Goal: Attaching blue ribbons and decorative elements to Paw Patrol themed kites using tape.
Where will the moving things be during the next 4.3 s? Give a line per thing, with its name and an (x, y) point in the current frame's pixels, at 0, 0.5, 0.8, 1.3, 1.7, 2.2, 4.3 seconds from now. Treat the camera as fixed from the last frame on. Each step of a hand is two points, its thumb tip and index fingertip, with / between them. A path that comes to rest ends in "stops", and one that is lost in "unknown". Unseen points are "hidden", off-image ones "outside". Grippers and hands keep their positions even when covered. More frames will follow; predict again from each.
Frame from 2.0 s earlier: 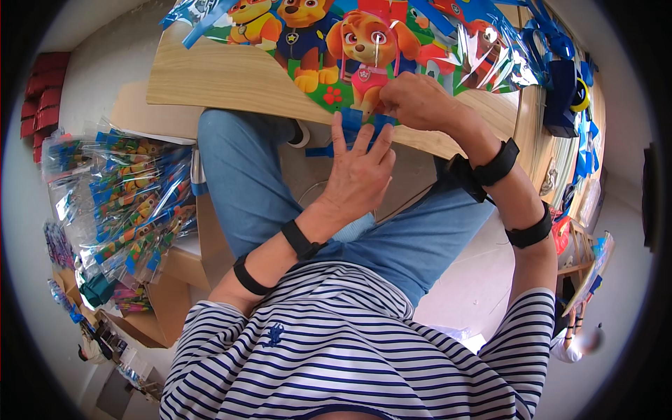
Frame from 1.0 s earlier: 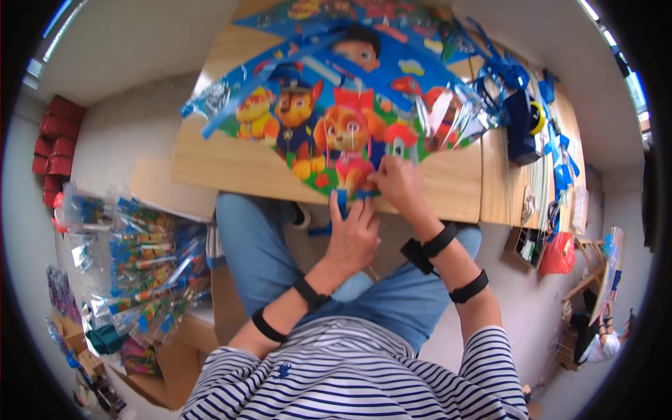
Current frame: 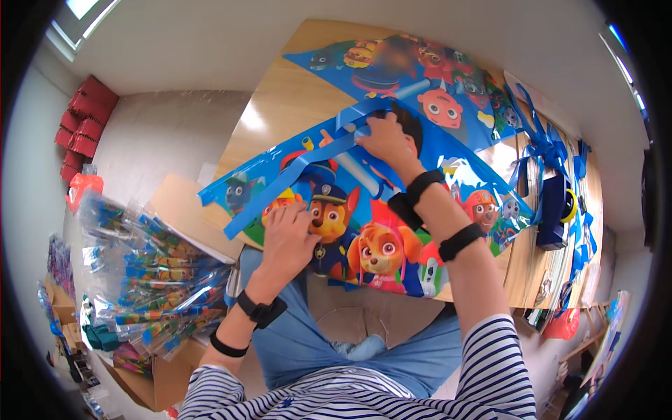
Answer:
Paw Patrol kite with blue ribbon tails: (368, 199) (386, 198) (383, 204) (373, 198) (369, 221) (296, 331) (258, 1)
loose blue ribbon strips: (331, 149) (585, 133) (613, 173) hidden hidden hidden hidden
left hand: (315, 238)/(313, 217) (289, 213)/(285, 192) (334, 142)/(328, 117) (346, 124)/(338, 115) (333, 181)/(347, 141) (238, 328)/(251, 286) (221, 34)/(227, 36)
right hand: (359, 143)/(371, 122) (613, 171)/(611, 166) (591, 237)/(588, 238) (587, 220)/(588, 221) (394, 192)/(405, 169) (274, 338)/(274, 286) (575, 105)/(585, 90)

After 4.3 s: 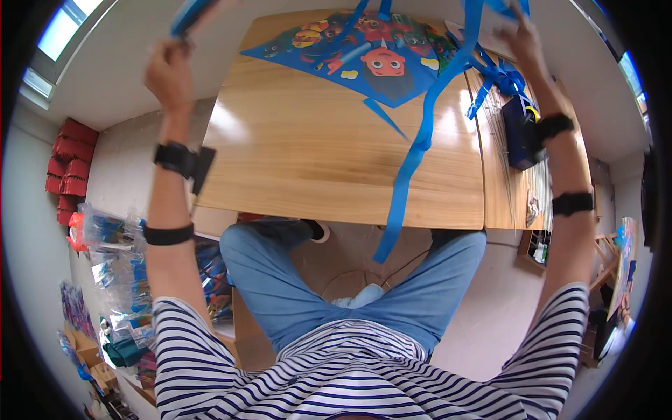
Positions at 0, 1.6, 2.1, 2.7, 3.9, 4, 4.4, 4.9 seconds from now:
Paw Patrol kite with blue ribbon tails: (200, 13) (294, 10) (354, 124) (355, 140) (355, 143) (355, 143) (349, 146) (351, 147)
left hand: (178, 43)/(183, 44) (162, 73)/(160, 73) (253, 164)/(255, 160) (273, 196)/(272, 189) (306, 106)/(305, 105) (305, 107)/(304, 105) (298, 114)/(294, 108) (297, 112)/(295, 108)
right hand: (502, 22)/(509, 8) (593, 26)/(590, 23) (576, 148)/(570, 157) (332, 219)/(327, 179) (314, 232)/(317, 190) (314, 233)/(317, 190) (315, 234)/(321, 192) (315, 239)/(319, 196)

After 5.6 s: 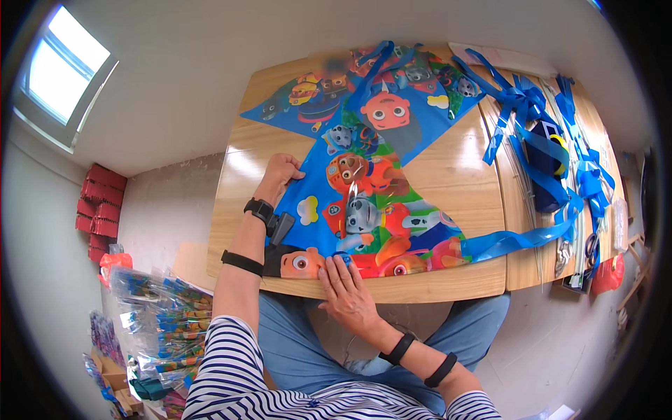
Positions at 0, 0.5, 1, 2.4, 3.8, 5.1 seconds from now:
Paw Patrol kite with blue ribbon tails: (360, 210) (359, 214) (360, 214) (358, 215) (360, 217) (347, 220)
left hand: (303, 176)/(301, 168) (303, 175)/(302, 168) (302, 171)/(300, 166) (299, 174)/(299, 168) (379, 202)/(375, 163) (308, 301)/(286, 265)
right hand: (324, 308)/(324, 268) (325, 307)/(325, 269) (324, 307)/(324, 268) (330, 299)/(324, 271) (326, 299)/(322, 271) (346, 293)/(333, 261)

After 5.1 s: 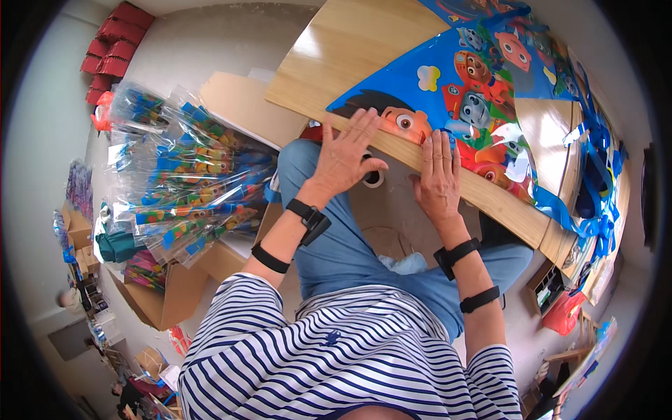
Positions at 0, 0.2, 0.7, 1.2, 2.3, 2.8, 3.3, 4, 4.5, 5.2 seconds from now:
left hand: (387, 168)/(379, 119) (369, 156)/(355, 108) (427, 176)/(430, 139) (423, 178)/(430, 142) (419, 173)/(425, 141) (405, 172)/(414, 137) (362, 152)/(369, 113) (410, 152)/(419, 136) (411, 155)/(422, 142) (413, 157)/(423, 141)

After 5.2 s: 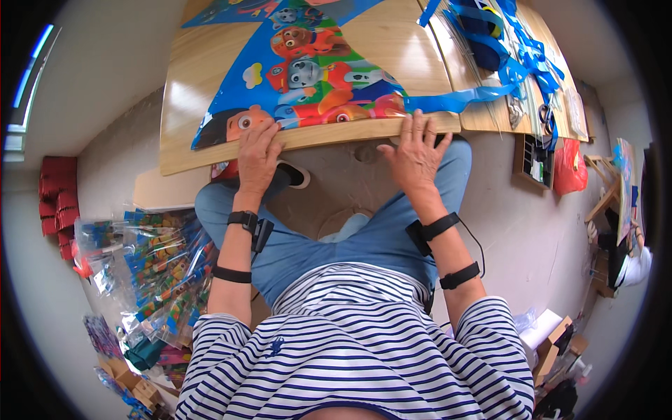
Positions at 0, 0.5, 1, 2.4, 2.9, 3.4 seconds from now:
left hand: (279, 143)/(278, 126) (282, 143)/(278, 126) (314, 120)/(309, 115) stops
right hand: (382, 149)/(408, 115) (334, 159)/(343, 120) (335, 161)/(340, 121) (416, 115)/(417, 118) (392, 130)/(404, 113) (376, 137)/(393, 110)

